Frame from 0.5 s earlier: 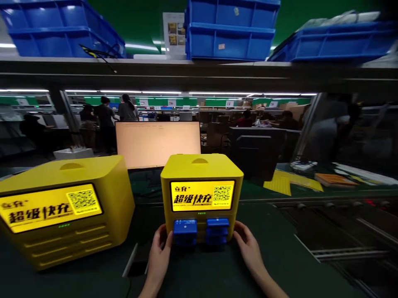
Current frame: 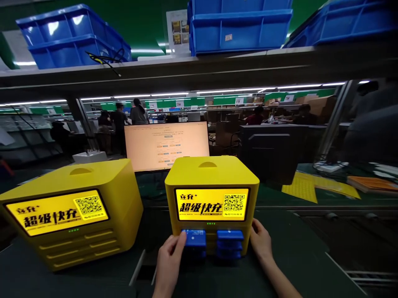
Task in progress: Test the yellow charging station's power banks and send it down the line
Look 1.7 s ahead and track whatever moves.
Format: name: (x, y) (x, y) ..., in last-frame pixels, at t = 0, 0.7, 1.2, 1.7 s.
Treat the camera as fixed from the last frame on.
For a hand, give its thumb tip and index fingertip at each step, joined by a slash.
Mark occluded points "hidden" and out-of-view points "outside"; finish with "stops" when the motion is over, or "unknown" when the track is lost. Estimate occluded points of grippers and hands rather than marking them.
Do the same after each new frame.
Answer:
yellow charging station: (211, 207) (211, 201) (214, 201) (211, 199)
left hand: (184, 235)/(185, 249) (184, 241)/(188, 237) (185, 243)/(191, 241) unknown
right hand: (247, 223)/(245, 219) (248, 246)/(245, 236) stops

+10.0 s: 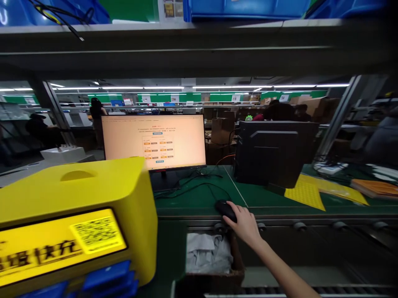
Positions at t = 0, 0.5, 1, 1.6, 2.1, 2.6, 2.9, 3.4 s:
yellow charging station: hidden (221, 225) (251, 227) (222, 222) (220, 218) (231, 221) (235, 220) (234, 221)
black computer mouse: (226, 210) (276, 242) (282, 252) (291, 265) (295, 275) stops
right hand: (228, 216)/(228, 203) (273, 231)/(267, 225) (285, 256)/(284, 248) (288, 269)/(289, 250) (278, 282)/(268, 251) (268, 286)/(259, 259) stops

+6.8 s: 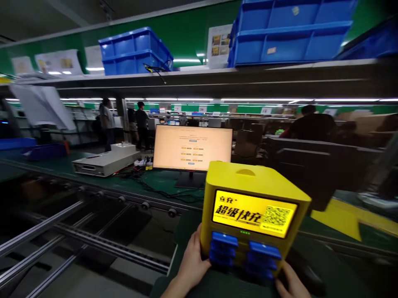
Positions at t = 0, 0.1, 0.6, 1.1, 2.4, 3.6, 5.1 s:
left hand: (211, 258)/(204, 227) (211, 255)/(205, 227) (213, 250)/(203, 224) stops

